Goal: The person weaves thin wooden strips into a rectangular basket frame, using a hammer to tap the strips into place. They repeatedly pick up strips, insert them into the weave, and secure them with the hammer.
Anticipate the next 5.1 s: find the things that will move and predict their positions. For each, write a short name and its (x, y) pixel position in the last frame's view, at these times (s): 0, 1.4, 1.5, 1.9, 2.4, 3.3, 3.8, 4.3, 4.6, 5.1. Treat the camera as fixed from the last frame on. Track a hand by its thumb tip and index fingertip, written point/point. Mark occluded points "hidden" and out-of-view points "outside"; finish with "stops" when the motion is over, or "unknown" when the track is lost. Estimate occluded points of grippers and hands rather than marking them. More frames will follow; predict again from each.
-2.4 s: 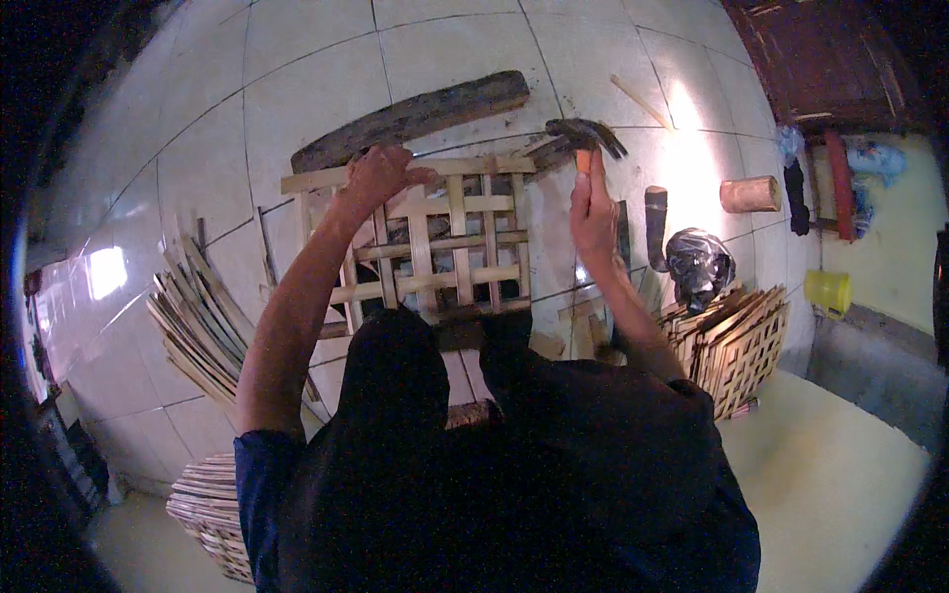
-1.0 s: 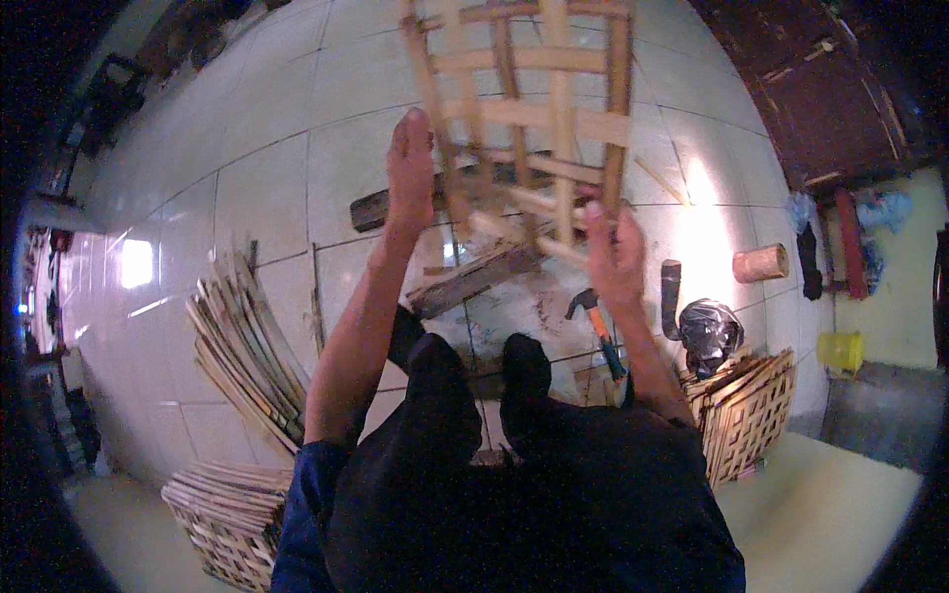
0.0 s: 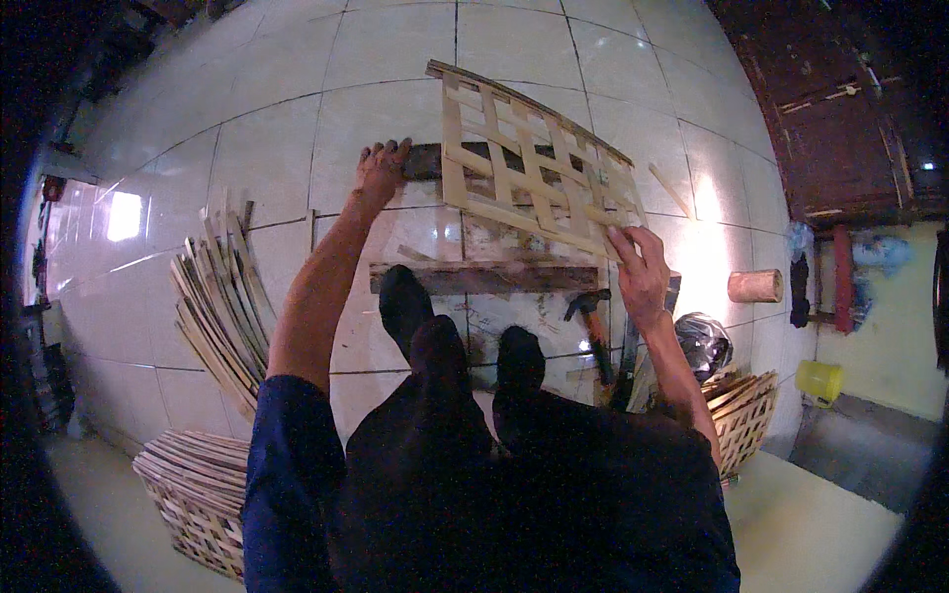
woven bamboo lattice panel: (537, 166) (485, 209) stops
dark brown bamboo strip: hidden hidden hidden hidden (256, 295) (312, 263) stops
brown bamboo strip: hidden hidden hidden hidden hidden (268, 347) (284, 334) stops
left hand: (398, 176)/(406, 140) (393, 226)/(396, 220) (388, 230)/(379, 218) (284, 314)/(270, 310) (261, 311)/(266, 309) (253, 300)/(249, 292) (237, 298)/(237, 303) (243, 304)/(242, 302) (243, 309)/(242, 302) (248, 299)/(244, 299)
right hand: (624, 259)/(611, 230) (573, 272)/(582, 258) (579, 270)/(588, 252) (601, 263)/(613, 246) (615, 270)/(626, 256) stops

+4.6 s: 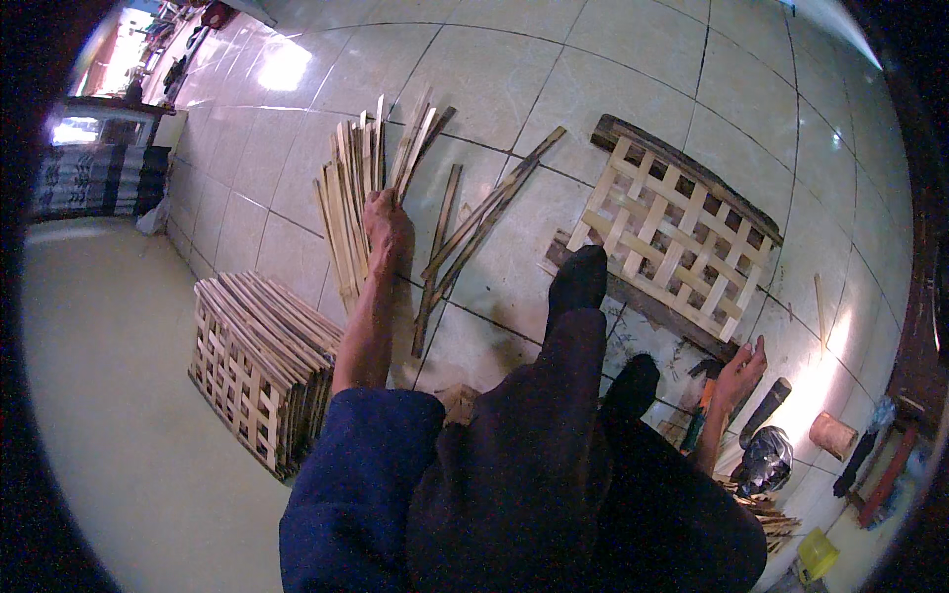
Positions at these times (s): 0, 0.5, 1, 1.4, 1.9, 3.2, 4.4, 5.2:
thin bamboo strip: hidden (456, 197) (455, 174) stops
pale flat bamboo strip: hidden (404, 165) (405, 174) (515, 145) (627, 300) (641, 288) stops
left hand: (395, 203)/(396, 196) (406, 196)/(401, 194) (401, 180)/(402, 188) (502, 161)/(514, 145) (583, 204)/(577, 169) (592, 196)/(589, 194) (600, 206)/(594, 206) (570, 214)/(566, 214)
right hand: (749, 346)/(762, 338) (749, 348)/(762, 339) (747, 350)/(761, 341) (750, 337)/(762, 320) (706, 356)/(705, 347) (724, 342)/(727, 336) (726, 327)/(732, 327) (730, 325)/(730, 325)

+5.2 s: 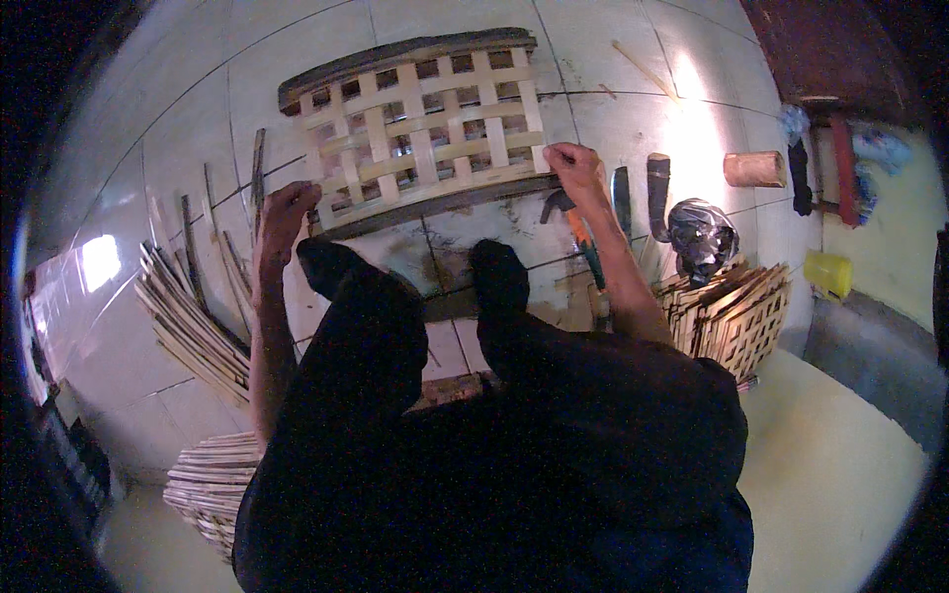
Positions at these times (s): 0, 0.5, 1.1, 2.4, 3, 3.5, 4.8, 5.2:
dark brown bamboo strip: (257, 193) (257, 193) (257, 193) (261, 179) (443, 192) stops
left hand: (315, 191)/(318, 191) (319, 190)/(322, 190) (325, 188)/(322, 193) (257, 250)/(249, 239) (401, 211)/(406, 187) stops
right hand: (549, 150)/(553, 150) (550, 145)/(554, 146) (555, 150)/(561, 147) (565, 126)/(562, 122) (562, 158)/(562, 157) (555, 163)/(555, 161) (531, 203)/(533, 184) (496, 209)/(498, 178)

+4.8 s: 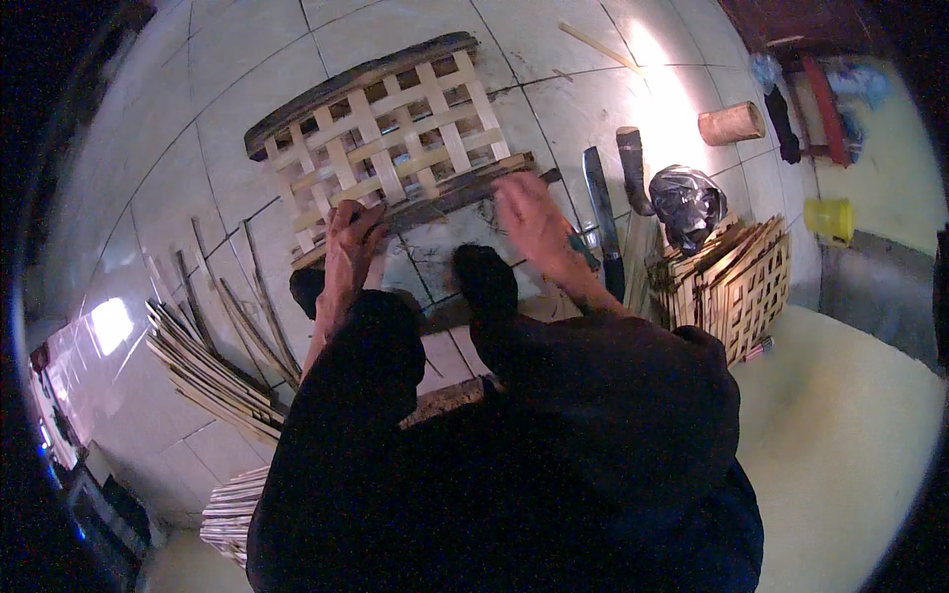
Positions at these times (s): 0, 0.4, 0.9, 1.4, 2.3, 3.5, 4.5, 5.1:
left hand: (383, 232)/(381, 209) (381, 225)/(379, 204) (371, 217)/(370, 185) (403, 202)/(401, 185) (417, 207)/(411, 189) (494, 171)/(488, 163) (512, 173)/(508, 159) (497, 179)/(498, 162)
right hand: (504, 196)/(503, 177) (472, 209)/(468, 178) (480, 215)/(470, 177) (469, 216)/(462, 177) (469, 221)/(464, 180) (689, 197)/(696, 200) (524, 163)/(528, 148) (528, 159)/(533, 135)

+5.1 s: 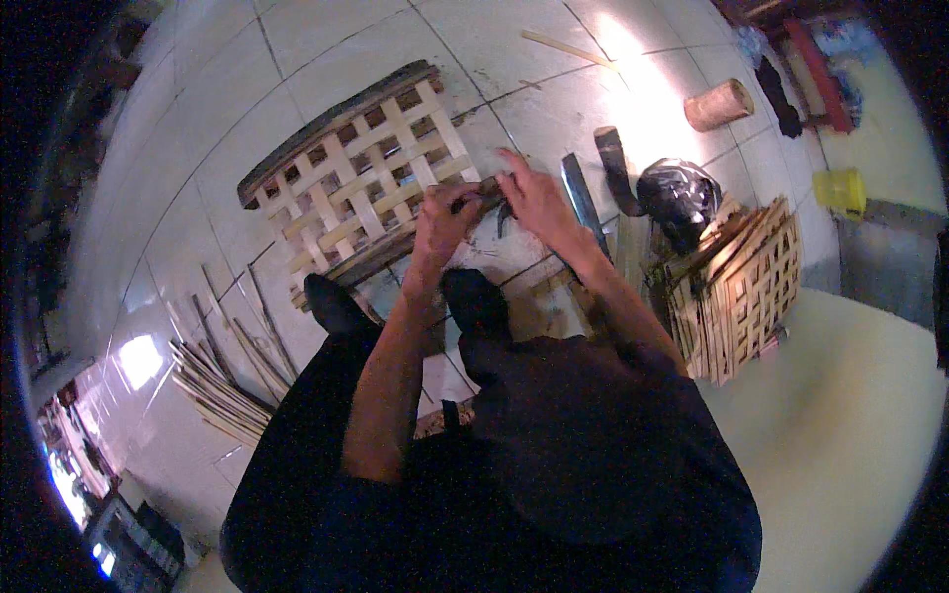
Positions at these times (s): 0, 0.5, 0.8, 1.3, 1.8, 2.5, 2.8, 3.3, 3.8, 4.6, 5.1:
claw hammer with orange handle: (516, 216) (537, 230) (550, 250) (561, 232) (526, 206) (525, 207) (517, 203) (522, 202) (557, 223) (532, 237) (532, 237)
dark brown bamboo strip: (394, 239) (401, 236) (401, 236) (402, 235) (400, 234) (397, 237) (398, 236) (396, 235) (406, 236) (374, 248) (374, 248)
left hand: (476, 206)/(476, 189) (470, 195)/(465, 187) (474, 193)/(469, 188) (478, 194)/(474, 187) (483, 196)/(477, 187) (472, 201)/(463, 189) (471, 205)/(465, 189) (470, 203)/(463, 187) (466, 207)/(461, 188) (236, 201)/(235, 179) (368, 277)/(362, 256)
right hand: (503, 182)/(505, 157) (552, 254)/(562, 240) (565, 275)/(570, 271) (552, 260)/(560, 239) (529, 234)/(535, 216) (527, 231)/(537, 226) (519, 227)/(529, 224) (522, 220)/(531, 216) (549, 241)/(556, 234) (684, 183)/(690, 184) (726, 193)/(730, 197)

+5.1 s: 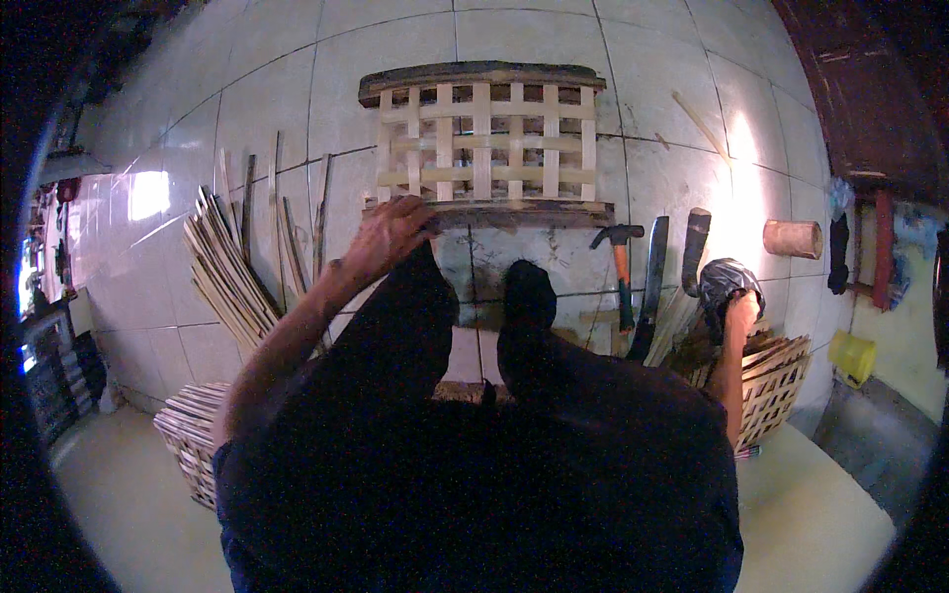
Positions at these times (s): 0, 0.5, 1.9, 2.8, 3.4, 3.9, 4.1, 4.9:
claw hammer with orange handle: (621, 265) (621, 265) (606, 260) (525, 241) (551, 244) (544, 242) (536, 237) (541, 213)
left hand: (425, 234)/(428, 213) (487, 270)/(495, 253) (477, 209)/(473, 200) (482, 212)/(481, 202) (487, 213)/(485, 204) (473, 218)/(477, 200) (459, 222)/(472, 197) (458, 222)/(475, 198)
right hand: (739, 289)/(740, 293) (499, 264)/(505, 259) (597, 288)/(596, 284) (519, 261)/(526, 258) (541, 261)/(541, 259) (536, 263)/(539, 259) (532, 259)/(538, 255) (536, 238)/(538, 236)

